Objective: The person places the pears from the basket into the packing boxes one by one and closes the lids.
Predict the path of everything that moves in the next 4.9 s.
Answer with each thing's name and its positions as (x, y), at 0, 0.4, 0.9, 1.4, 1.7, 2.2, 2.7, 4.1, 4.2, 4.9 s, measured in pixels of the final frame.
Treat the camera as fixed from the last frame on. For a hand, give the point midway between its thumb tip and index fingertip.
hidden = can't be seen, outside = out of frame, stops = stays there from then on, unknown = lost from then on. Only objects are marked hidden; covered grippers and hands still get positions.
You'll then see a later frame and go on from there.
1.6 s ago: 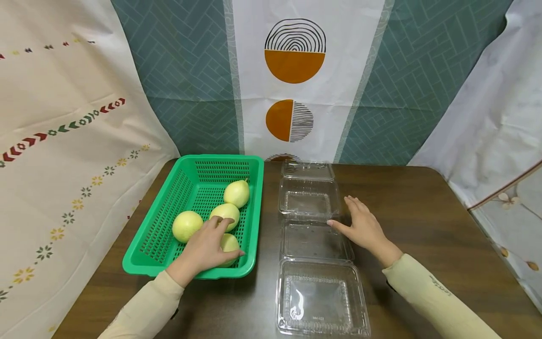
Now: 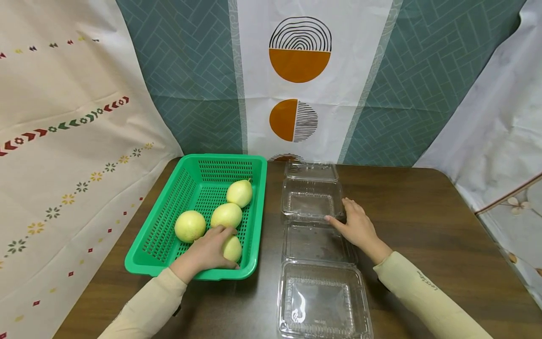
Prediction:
yellow-green pear: (229, 249) (229, 249) (229, 249) (229, 249) (229, 249) (228, 248) (224, 243) (227, 206) (229, 201) (262, 180)
left hand: (235, 252) (234, 253) (234, 253) (232, 254) (233, 253) (232, 251) (228, 246) (229, 208) (231, 203) (264, 180)

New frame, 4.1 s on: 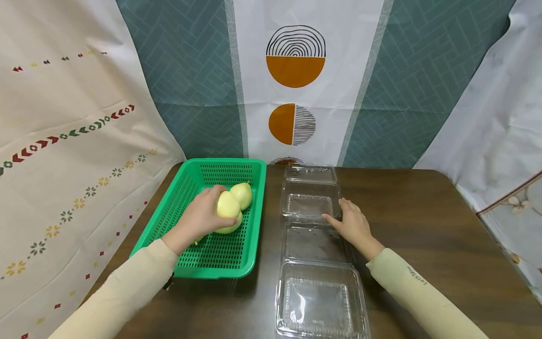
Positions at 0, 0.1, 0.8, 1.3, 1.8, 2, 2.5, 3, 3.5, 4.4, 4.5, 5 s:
yellow-green pear: (226, 206) (228, 201) (259, 180) (278, 175) (294, 171) (300, 172) (309, 176) (316, 181) (321, 183) (325, 195) (325, 196) (325, 201)
left hand: (228, 208) (230, 203) (262, 180) (281, 175) (296, 171) (303, 173) (311, 176) (318, 180) (322, 180) (327, 191) (327, 193) (327, 197)

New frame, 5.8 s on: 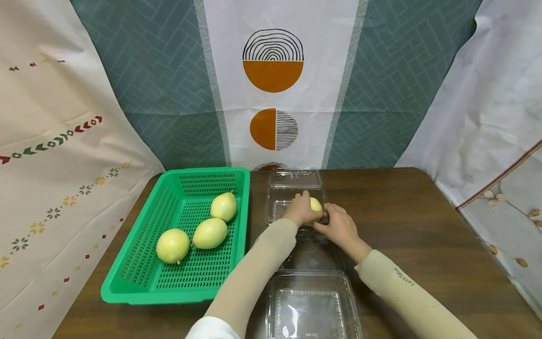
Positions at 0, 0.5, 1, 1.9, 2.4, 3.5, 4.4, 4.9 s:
left hand: (314, 204) (313, 205) (308, 197) (298, 185) (285, 177) (238, 179) (225, 195) (223, 199)

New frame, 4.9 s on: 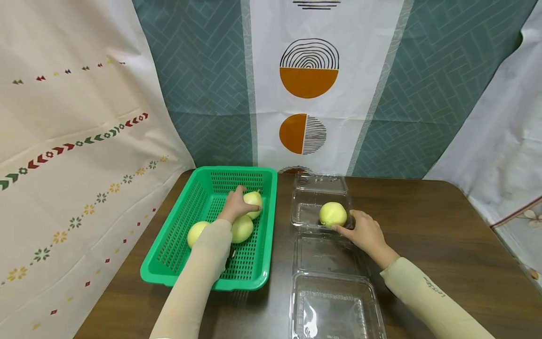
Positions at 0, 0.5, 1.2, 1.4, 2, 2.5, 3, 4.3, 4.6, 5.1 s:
yellow-green pear: (252, 204) (251, 204) (251, 203) (254, 203) (254, 203) (254, 206) (255, 210) (247, 191) (246, 188) (253, 178)
left hand: (250, 197) (250, 201) (250, 201) (253, 201) (254, 201) (254, 204) (255, 207) (245, 187) (244, 184) (251, 174)

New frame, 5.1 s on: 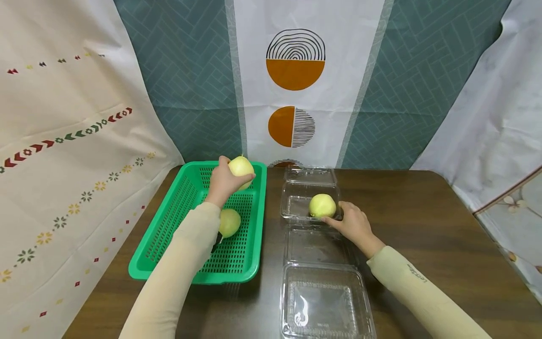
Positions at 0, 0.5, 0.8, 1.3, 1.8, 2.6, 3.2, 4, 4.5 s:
yellow-green pear: (240, 172) (254, 167) (264, 168) (280, 172) (291, 172) (300, 180) (300, 193) (299, 201) (299, 203)
left hand: (239, 168) (253, 164) (263, 164) (279, 168) (290, 168) (299, 175) (300, 188) (298, 200) (297, 202)

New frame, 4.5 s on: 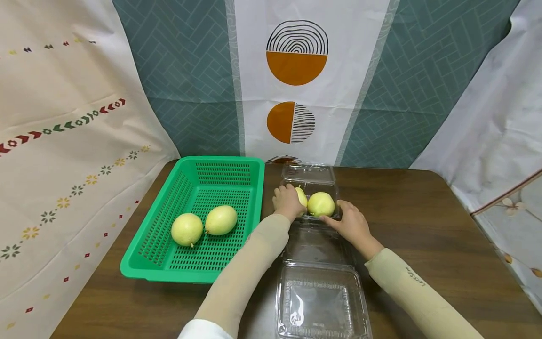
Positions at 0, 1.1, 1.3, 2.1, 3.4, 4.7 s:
left hand: (296, 199) (284, 174) (279, 169) (279, 162) (275, 161) (279, 145)
right hand: (327, 210) (333, 191) (338, 181) (338, 171) (342, 164) (344, 158)

